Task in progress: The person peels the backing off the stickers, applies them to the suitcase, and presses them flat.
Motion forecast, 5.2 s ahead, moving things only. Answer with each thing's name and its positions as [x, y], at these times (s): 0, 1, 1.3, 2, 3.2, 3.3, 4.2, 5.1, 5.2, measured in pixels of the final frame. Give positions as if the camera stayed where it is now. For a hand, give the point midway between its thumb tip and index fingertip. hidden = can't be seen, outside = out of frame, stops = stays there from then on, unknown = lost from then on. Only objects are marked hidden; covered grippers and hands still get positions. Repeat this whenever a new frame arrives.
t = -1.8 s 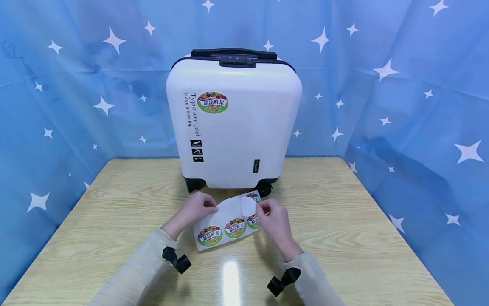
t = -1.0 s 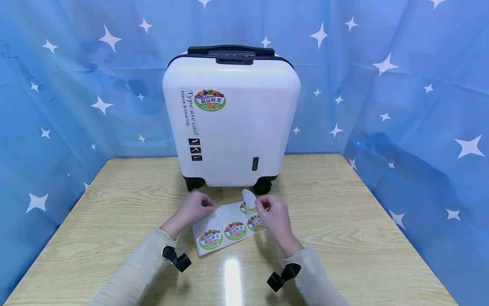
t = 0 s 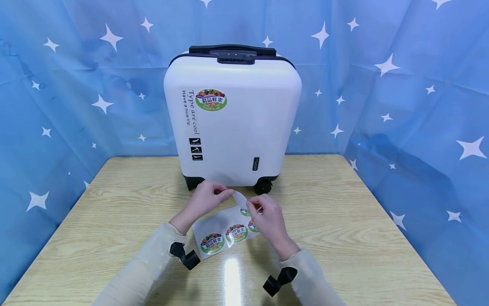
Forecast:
oval fruit sticker: [240, 199] [236, 198] [237, 197] [234, 202] [237, 205] [238, 204] [245, 192] [246, 184] [246, 182]
left hand: [237, 195] [237, 196] [236, 196] [236, 195] [239, 198] [239, 198] [238, 192] [239, 185] [239, 184]
right hand: [254, 204] [246, 208] [244, 208] [251, 203] [254, 205] [255, 204] [266, 194] [265, 185] [266, 183]

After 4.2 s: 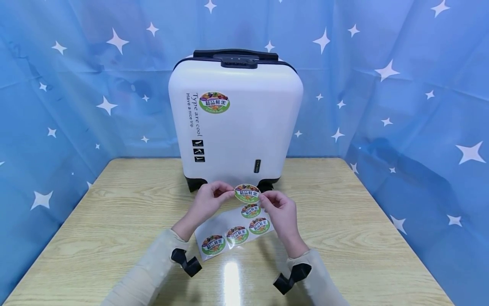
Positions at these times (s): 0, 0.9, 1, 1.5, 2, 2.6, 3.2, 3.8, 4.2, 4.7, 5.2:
oval fruit sticker: [247, 193] [248, 185] [248, 184] [249, 176] [250, 168] [249, 157] [248, 146] [249, 134] [252, 126] [249, 120] [250, 110]
left hand: [240, 194] [241, 187] [241, 186] [242, 178] [243, 170] [241, 159] [240, 147] [240, 133] [243, 126] [240, 119] [242, 109]
right hand: [267, 196] [267, 186] [267, 185] [268, 178] [270, 170] [269, 160] [269, 149] [270, 137] [272, 128] [270, 123] [271, 114]

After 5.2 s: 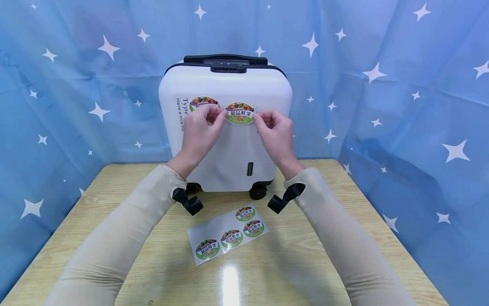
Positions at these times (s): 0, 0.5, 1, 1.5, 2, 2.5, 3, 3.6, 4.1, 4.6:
left hand: [231, 113] [231, 107] [230, 106] [230, 106] [230, 107] [225, 109] [235, 103] [234, 101] [228, 108] [229, 111]
right hand: [260, 116] [259, 111] [258, 110] [257, 108] [258, 108] [261, 111] [253, 103] [253, 104] [256, 109] [254, 110]

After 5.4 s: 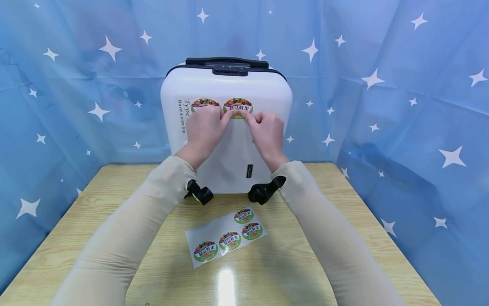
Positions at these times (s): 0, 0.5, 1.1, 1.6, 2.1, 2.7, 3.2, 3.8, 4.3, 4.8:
left hand: [235, 116] [237, 122] [232, 124] [227, 122] [226, 124] [226, 138] [228, 149] [230, 161] [232, 175] [234, 190]
right hand: [251, 122] [251, 124] [257, 122] [260, 122] [264, 124] [260, 138] [257, 151] [254, 165] [252, 177] [251, 191]

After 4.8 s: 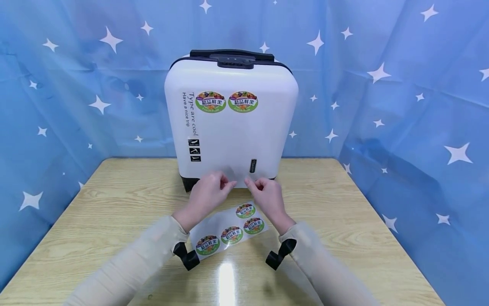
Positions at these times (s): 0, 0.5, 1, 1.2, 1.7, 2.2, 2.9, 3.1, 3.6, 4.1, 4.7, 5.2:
white sticker backing sheet: [227, 229] [227, 229] [227, 229] [227, 229] [227, 229] [227, 228] [227, 228] [229, 225] [230, 222] [231, 218] [234, 216] [236, 215]
left hand: [237, 186] [238, 198] [240, 207] [240, 211] [237, 213] [238, 218] [238, 213] [239, 211] [243, 205] [246, 200] stops
right hand: [254, 187] [254, 196] [252, 206] [252, 211] [251, 215] [250, 217] [251, 214] [253, 210] [252, 206] stops

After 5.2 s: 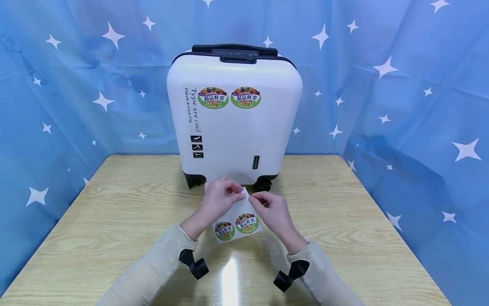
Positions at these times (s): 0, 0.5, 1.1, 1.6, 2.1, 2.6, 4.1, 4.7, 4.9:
white sticker backing sheet: [238, 212] [238, 215] [238, 216] [233, 215] [228, 213] [225, 216] [222, 238] stops
oval fruit sticker: hidden hidden [253, 195] [254, 191] [257, 190] [260, 189] [249, 195] [242, 197] [242, 197]
left hand: [250, 194] [249, 195] [247, 196] [242, 196] [237, 196] [232, 199] [243, 199] [245, 194] [244, 193]
right hand: [255, 199] [256, 199] [261, 195] [267, 192] [272, 191] [278, 188] [264, 195] [252, 197] [249, 198]

